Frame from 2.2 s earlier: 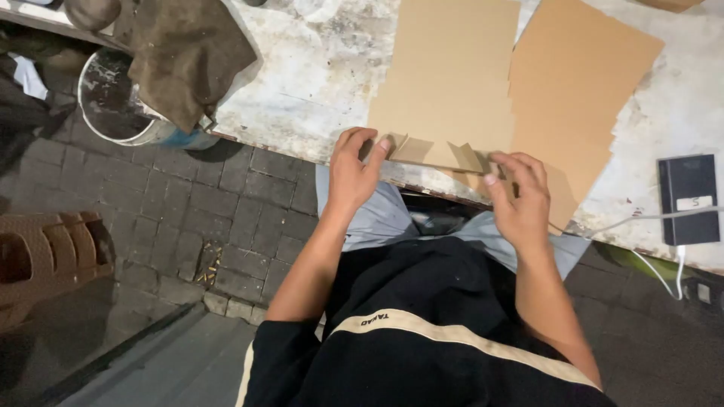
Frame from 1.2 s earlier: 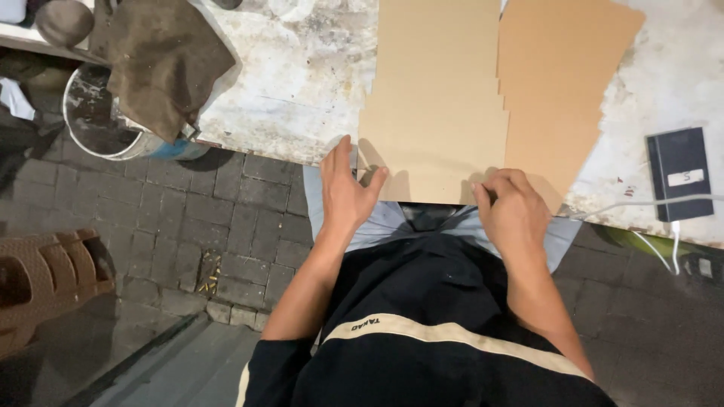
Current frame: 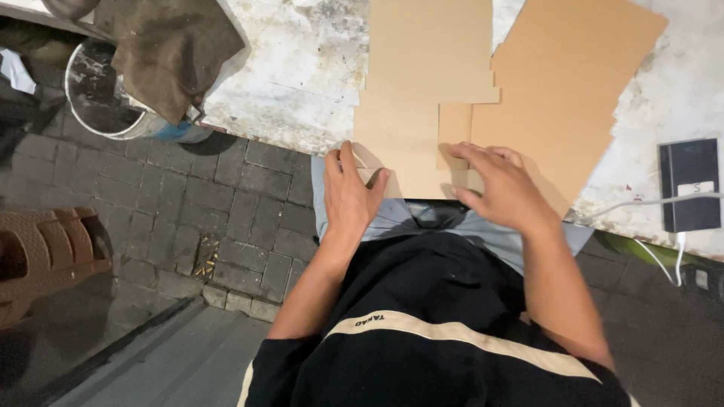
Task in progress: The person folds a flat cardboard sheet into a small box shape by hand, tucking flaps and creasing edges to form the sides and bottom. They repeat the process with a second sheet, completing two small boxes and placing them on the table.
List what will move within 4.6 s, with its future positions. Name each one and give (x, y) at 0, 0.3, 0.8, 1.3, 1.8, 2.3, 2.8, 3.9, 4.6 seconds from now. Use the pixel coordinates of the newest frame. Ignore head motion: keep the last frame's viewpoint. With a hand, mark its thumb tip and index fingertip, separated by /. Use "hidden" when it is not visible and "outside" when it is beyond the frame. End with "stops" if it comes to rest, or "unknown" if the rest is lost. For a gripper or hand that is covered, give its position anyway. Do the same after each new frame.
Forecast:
tan die-cut cardboard box blank: (428, 90) (428, 89) (443, 89) (445, 91) (444, 94) (444, 90) (439, 91) (433, 100) (442, 133)
left hand: (384, 174)/(347, 143) (380, 173)/(343, 140) (380, 159)/(381, 127) (415, 156)/(415, 135) (416, 145)/(414, 116) (418, 141)/(414, 114) (417, 142)/(415, 114) (422, 123)/(408, 99) (410, 121)/(391, 100)
right hand: (455, 193)/(450, 151) (466, 161)/(458, 126) (462, 165)/(489, 108) (461, 164)/(483, 110) (426, 101)/(419, 86) (413, 86)/(411, 86) (390, 90)/(378, 85) (467, 108)/(486, 73) (522, 116)/(552, 90)

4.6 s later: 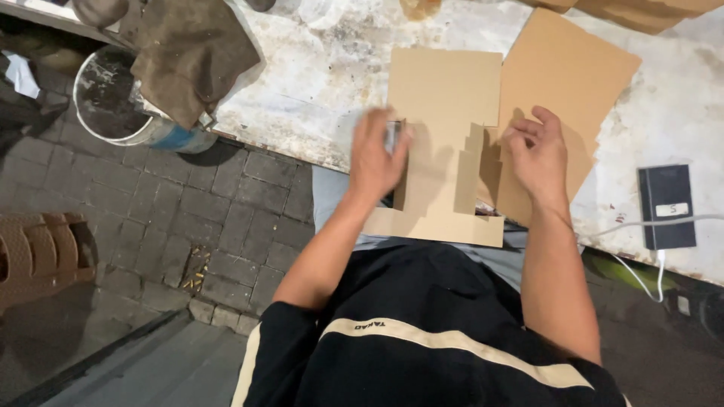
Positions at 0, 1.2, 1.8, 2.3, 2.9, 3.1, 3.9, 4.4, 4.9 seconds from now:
tan die-cut cardboard box blank: (439, 145) (440, 158) (435, 156) (432, 163) (437, 162) (435, 163) (435, 167) (433, 182) (432, 189)
left hand: (410, 131)/(393, 111) (417, 99)/(416, 98) (397, 76)/(383, 51) (400, 79)/(387, 58) (421, 96)/(410, 66) (423, 102)/(409, 68) (390, 71)/(401, 50) (402, 97)/(421, 90) (404, 128)/(415, 123)
right hand: (512, 133)/(538, 110) (473, 101)/(474, 96) (485, 72)/(489, 63) (451, 93)/(474, 66) (467, 96)/(473, 76) (460, 98)/(469, 74) (495, 78)/(494, 67) (478, 104)/(472, 99) (477, 143)/(468, 128)

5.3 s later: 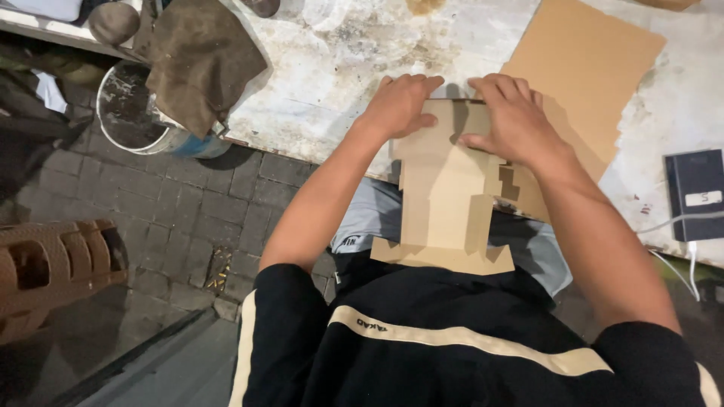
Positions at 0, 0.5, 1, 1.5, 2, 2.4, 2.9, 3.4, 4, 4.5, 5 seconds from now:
tan die-cut cardboard box blank: (445, 184) (459, 148) (483, 163) (501, 163) (497, 170) (478, 131) (455, 127) (476, 137) (478, 138) (406, 109) (410, 97)
left hand: (433, 121)/(439, 86) (404, 83)/(421, 57) (403, 125)/(416, 101) (449, 206)/(464, 148) (443, 215)/(464, 155) (407, 110)/(390, 115) (390, 148)/(387, 151) (440, 168)/(457, 140) (438, 183)/(450, 131) (361, 101)/(353, 98) (409, 187)/(406, 182)
right hand: (463, 141)/(471, 82) (444, 162)/(477, 109) (404, 181)/(472, 118) (446, 189)/(489, 128) (481, 206)/(527, 163) (450, 198)/(495, 143) (406, 176)/(436, 116) (460, 173)/(471, 125) (474, 211)/(509, 164) (472, 193)/(469, 155) (452, 166)/(471, 154)

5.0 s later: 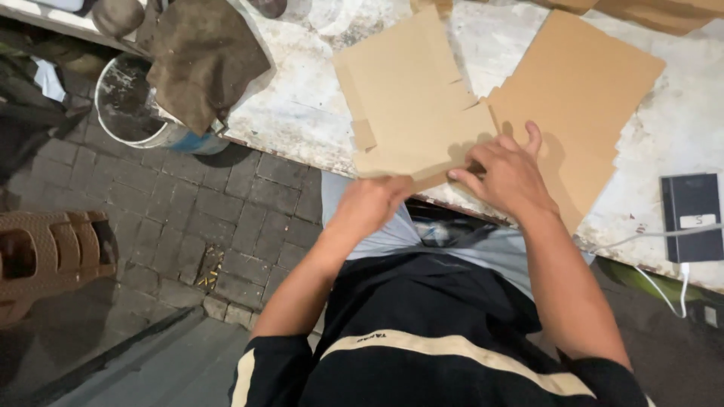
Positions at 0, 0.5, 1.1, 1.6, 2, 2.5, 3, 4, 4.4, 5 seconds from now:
tan die-cut cardboard box blank: (413, 104) (412, 104) (411, 90) (411, 87) (399, 96) (412, 102) (404, 106) (395, 110) (396, 110) (406, 109)
left hand: (408, 194)/(406, 189) (409, 197)/(407, 166) (540, 254)/(526, 235) (461, 188)/(452, 168) (422, 185)/(422, 185) (414, 187)/(409, 177) (423, 197)/(417, 177) (434, 192)/(432, 170) (437, 190)/(434, 168) (433, 183)/(432, 182)
right hand: (453, 174)/(472, 163) (499, 139)/(523, 110) (477, 151)/(479, 159) (460, 160)/(466, 164) (450, 163)/(460, 163) (437, 186)/(442, 188) (432, 190)/(438, 188) (438, 188)/(443, 188) (442, 186)/(444, 185) (443, 187)/(450, 185)

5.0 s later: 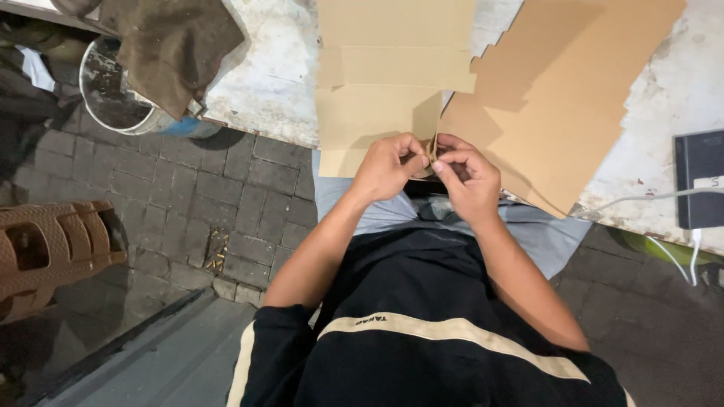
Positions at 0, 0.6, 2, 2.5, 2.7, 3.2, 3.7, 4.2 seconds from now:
tan die-cut cardboard box blank: (391, 79) (404, 82) (400, 82) (435, 77) (473, 87) (427, 73) (416, 75) (423, 76)
left hand: (425, 159)/(424, 157) (438, 160)/(435, 157) (399, 151)/(397, 156) (419, 171)/(417, 165) (411, 172)/(397, 164) (413, 166)/(405, 163) (420, 169)/(412, 167) (418, 170)/(412, 161)
right hand: (435, 162)/(442, 160) (440, 162)/(445, 142) (467, 165)/(466, 135) (457, 164)/(455, 171) (451, 170)/(454, 174) (426, 167)/(428, 158) stops

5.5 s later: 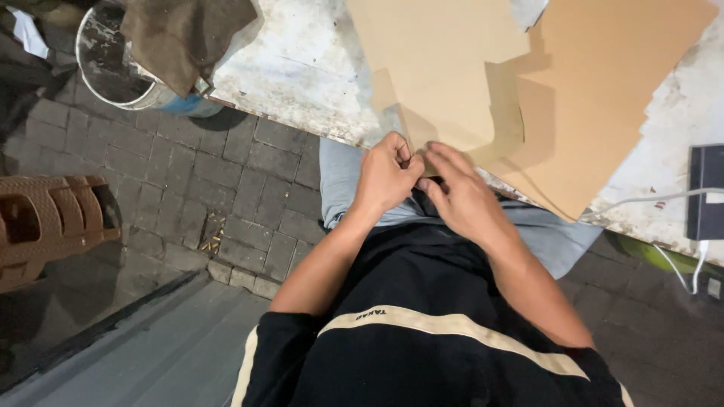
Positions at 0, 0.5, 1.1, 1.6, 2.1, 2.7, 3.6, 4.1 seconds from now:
tan die-cut cardboard box blank: (447, 70) (472, 79) (488, 93) (477, 88) (437, 86) (410, 147) (404, 160) (401, 163)
left hand: (413, 157)/(405, 160) (407, 152)/(405, 149) (392, 146)/(386, 150) (382, 148)/(377, 151) (485, 106)/(482, 103) (451, 143)/(452, 137) (451, 154)/(447, 148) (457, 166)/(433, 170)
right hand: (422, 179)/(425, 153) (525, 154)/(525, 146) (494, 180)/(516, 156) (477, 151)/(509, 109) (460, 160)/(491, 121) (480, 147)/(478, 154) (465, 149)/(464, 158) (460, 148)/(461, 158)

